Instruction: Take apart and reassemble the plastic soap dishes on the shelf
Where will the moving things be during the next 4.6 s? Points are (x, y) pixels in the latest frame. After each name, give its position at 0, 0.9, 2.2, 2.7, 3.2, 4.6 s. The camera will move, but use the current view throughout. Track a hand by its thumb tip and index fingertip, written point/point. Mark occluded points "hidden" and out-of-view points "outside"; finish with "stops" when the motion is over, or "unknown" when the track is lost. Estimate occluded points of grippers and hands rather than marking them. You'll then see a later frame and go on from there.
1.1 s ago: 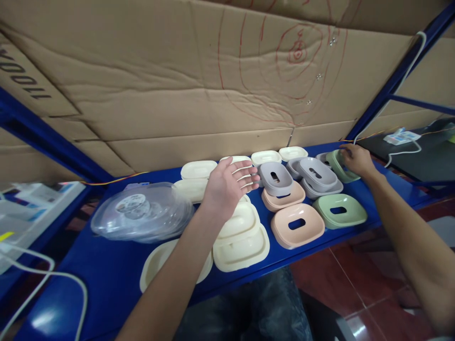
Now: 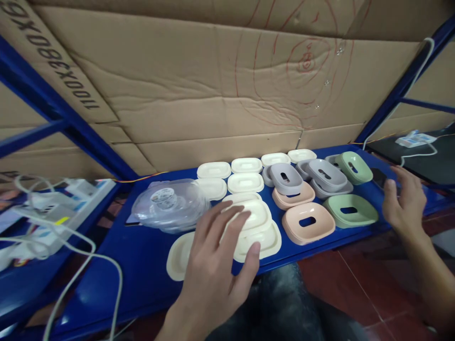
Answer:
cream soap dish base: (186, 256) (186, 256) (186, 256) (208, 268) (207, 268) (261, 259)
pink slotted soap dish tray: (308, 223) (308, 223) (308, 223) (308, 227) (305, 222) (255, 282)
left hand: (250, 241)/(253, 218) (217, 272)/(211, 247) (209, 291)/(210, 275) (203, 295)/(206, 284) (201, 293)/(201, 291) (262, 293)/(258, 273)
right hand: (382, 181)/(389, 166) (302, 238)/(304, 218) (306, 248)/(300, 232) (313, 251)/(305, 231) (316, 240)/(305, 229) (273, 291)/(263, 290)

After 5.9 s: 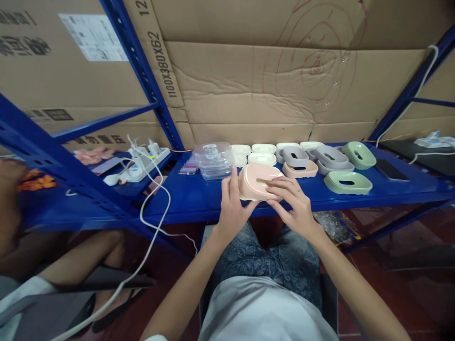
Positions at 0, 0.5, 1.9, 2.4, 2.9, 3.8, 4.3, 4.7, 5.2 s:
cream soap dish base: (249, 189) (246, 188) (257, 175) (258, 192) (263, 195) (261, 189) (269, 192) (283, 182) (281, 183)
pink slotted soap dish tray: (262, 182) (259, 183) (254, 189) (258, 194) (263, 196) (262, 189) (269, 192) (284, 181) (282, 182)
left hand: (263, 196)/(237, 166) (264, 198)/(239, 164) (249, 183)/(242, 175) (252, 187)/(247, 174) (259, 193)/(257, 185) (251, 182)/(252, 181) (251, 177)/(259, 186) (221, 160)/(214, 137) (219, 157)/(216, 139)
right hand: (269, 201)/(264, 191) (269, 205)/(262, 190) (266, 206)/(253, 196) (271, 197)/(270, 178) (277, 188)/(278, 177) (263, 215)/(274, 171) (270, 211)/(278, 178) (282, 198)/(291, 169) (280, 198)/(290, 170)

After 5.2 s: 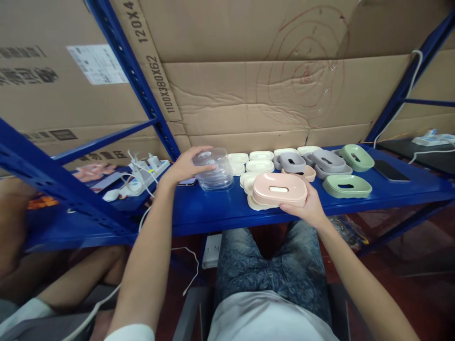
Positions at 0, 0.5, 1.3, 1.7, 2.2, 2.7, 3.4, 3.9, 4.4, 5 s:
cream soap dish base: (279, 190) (267, 198) hidden hidden hidden hidden hidden hidden hidden hidden
pink slotted soap dish tray: (279, 189) (268, 197) (270, 199) (269, 199) (271, 202) (272, 203) (274, 202) (275, 197) (273, 199) (272, 200)
clear soap dish lid: (210, 159) (263, 185) (269, 195) (269, 194) (270, 197) (271, 198) (273, 197) (275, 196) (273, 200) (272, 203)
left hand: (216, 167)/(213, 150) (271, 213)/(268, 175) (278, 218)/(273, 185) (276, 219)/(270, 182) (267, 220)/(274, 185) (270, 227)/(274, 184) (270, 225)/(273, 180) (276, 223)/(263, 170) (262, 198)/(257, 178) (257, 204)/(255, 184)
right hand: (278, 206)/(287, 177) (266, 217)/(275, 183) (266, 218)/(273, 186) (267, 218)/(274, 185) (268, 221)/(272, 185) (271, 224)/(272, 185) (273, 223)/(275, 183) (285, 201)/(280, 179) (280, 204)/(278, 178) (280, 211)/(280, 181)

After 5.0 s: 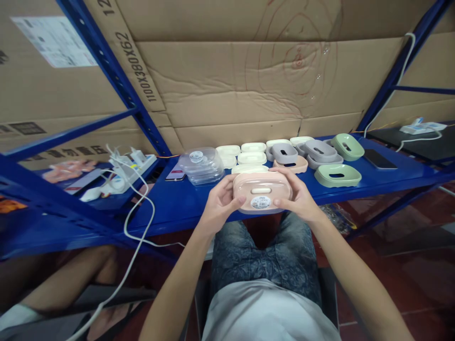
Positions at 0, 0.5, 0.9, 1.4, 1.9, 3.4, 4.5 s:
pink slotted soap dish tray: (262, 192) (205, 194) (200, 194) (204, 193) stops
clear soap dish lid: (262, 195) (204, 192) (200, 190) (204, 189) stops
cream soap dish base: hidden (252, 176) (252, 176) (252, 176) (259, 180) (252, 184) (261, 186)
green slotted soap dish tray: (338, 175) (338, 175) (338, 175) (338, 175) (338, 175) hidden (261, 185)
left hand: (247, 197)/(245, 176) (192, 183)/(193, 180) (185, 188)/(187, 188) (202, 197)/(204, 185) (202, 197)/(200, 181) (237, 176)/(248, 172) (253, 186)/(251, 175)
right hand: (271, 203)/(270, 172) (281, 178)/(279, 166) (265, 195)/(263, 182) (263, 196)/(260, 183) (272, 187)/(268, 185) unknown

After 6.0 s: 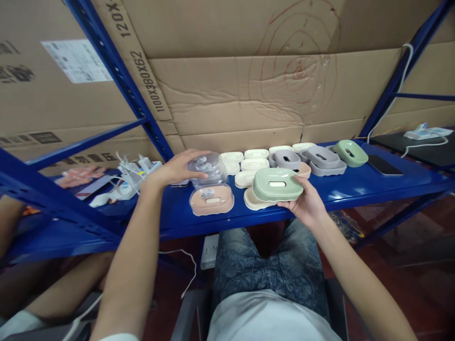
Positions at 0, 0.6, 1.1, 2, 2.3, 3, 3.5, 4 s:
cream soap dish base: (277, 185) (269, 189) hidden hidden hidden hidden hidden hidden
green slotted soap dish tray: (277, 185) (270, 188) (273, 190) (277, 187) (277, 186) (312, 180) (292, 188) (290, 191)
clear soap dish lid: (205, 164) (267, 182) (271, 185) (275, 183) (276, 182) (311, 176) (292, 184) (290, 187)
left hand: (211, 176)/(213, 155) (276, 202)/(278, 170) (275, 206)/(278, 175) (263, 174)/(261, 169) (265, 176)/(258, 172) (235, 199)/(234, 183) (220, 206)/(222, 191) (221, 207)/(221, 191)
right hand: (291, 177)/(282, 175) (291, 173)/(273, 175) (289, 174)/(275, 172) (288, 178)/(279, 176) (288, 176)/(280, 177) (320, 166)/(320, 169) (304, 179)/(309, 185) (299, 180)/(302, 174)

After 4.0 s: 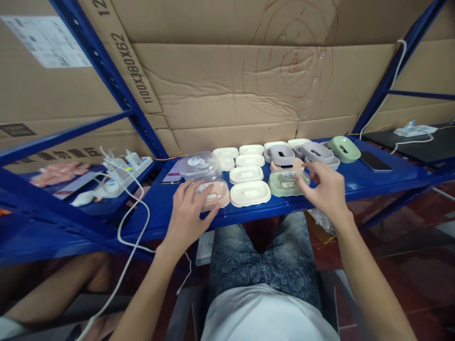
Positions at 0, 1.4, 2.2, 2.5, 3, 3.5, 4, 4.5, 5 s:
cream soap dish base: (250, 193) (252, 184) (254, 184) (248, 192) (253, 186) (274, 181) (276, 181) (269, 186) (267, 187)
gray slotted soap dish tray: (282, 154) (281, 158) (268, 152) (252, 185) (253, 184) (273, 181) (276, 180) (269, 185) (268, 186)
left hand: (215, 203)/(215, 188) (245, 186)/(244, 176) (236, 179)/(242, 170) (230, 175)/(242, 172) (244, 188)/(242, 178) (213, 169)/(204, 149) (206, 174)/(204, 152) (208, 168)/(208, 152) (205, 168)/(203, 152)
right hand: (294, 175)/(297, 170) (262, 175)/(261, 166) (276, 169)/(265, 152) (270, 206)/(247, 190) (263, 185)/(259, 162) (283, 178)/(282, 173) (288, 176)/(285, 170) (280, 179)/(279, 175) (278, 180)/(276, 173)

